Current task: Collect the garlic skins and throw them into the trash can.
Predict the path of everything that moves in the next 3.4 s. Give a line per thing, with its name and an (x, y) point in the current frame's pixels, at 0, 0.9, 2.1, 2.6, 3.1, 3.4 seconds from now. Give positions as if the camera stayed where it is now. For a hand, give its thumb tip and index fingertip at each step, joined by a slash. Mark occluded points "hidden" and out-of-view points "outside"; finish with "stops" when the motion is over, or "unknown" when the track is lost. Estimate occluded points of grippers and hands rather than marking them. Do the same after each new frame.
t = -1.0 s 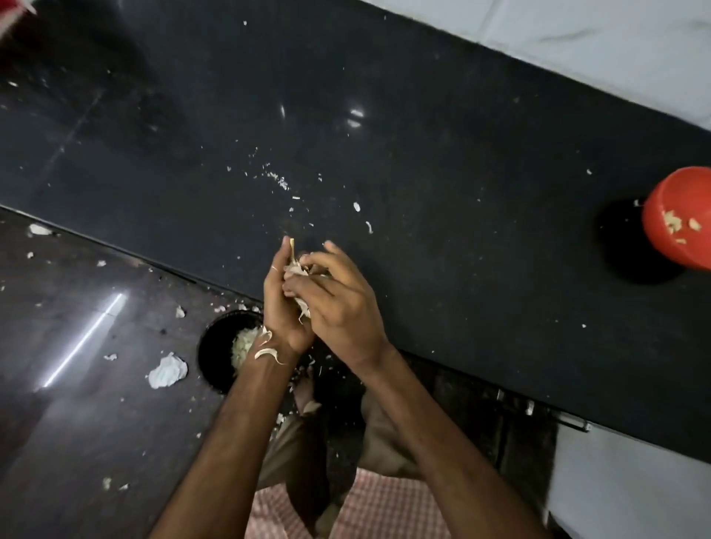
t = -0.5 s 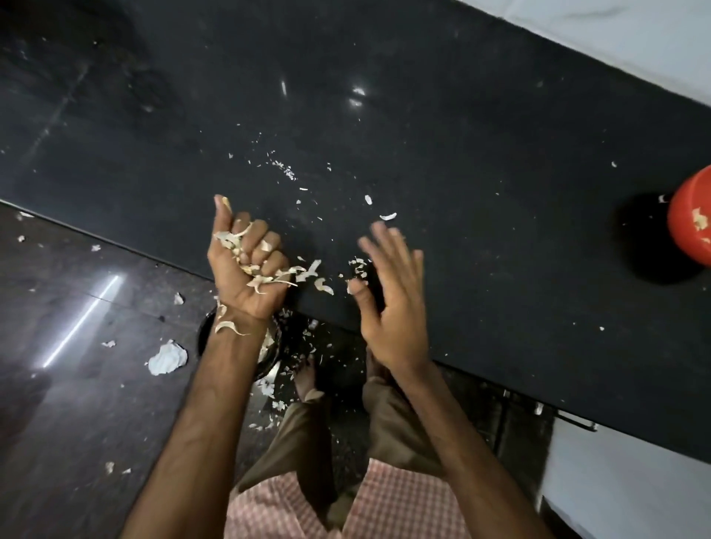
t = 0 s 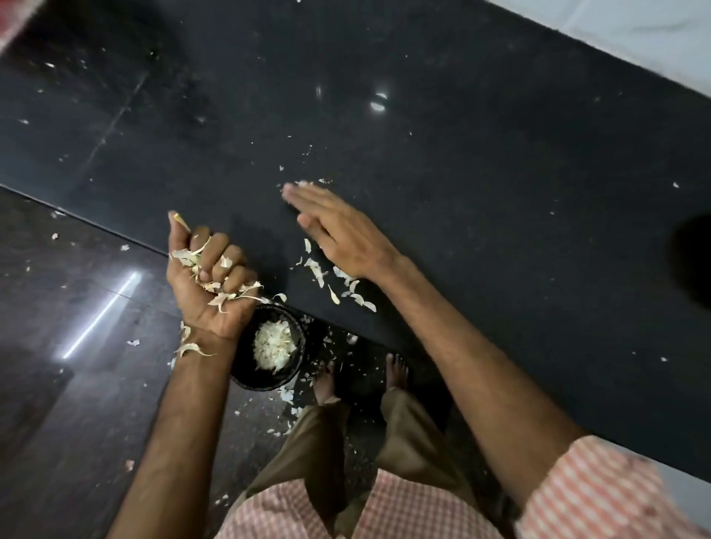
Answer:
handful of garlic skins: (209, 278) (225, 338) (300, 404) (270, 358) (259, 349) (259, 349)
small bunch of garlic skin scraps: (337, 284) hidden (319, 383) hidden hidden hidden
left hand: (197, 220)/(208, 261) (208, 285)/(219, 321) (280, 360)/(293, 393) (251, 353)/(266, 346) unknown
right hand: (303, 217)/(295, 191) (323, 285)/(315, 283) (313, 374)/(313, 368) unknown

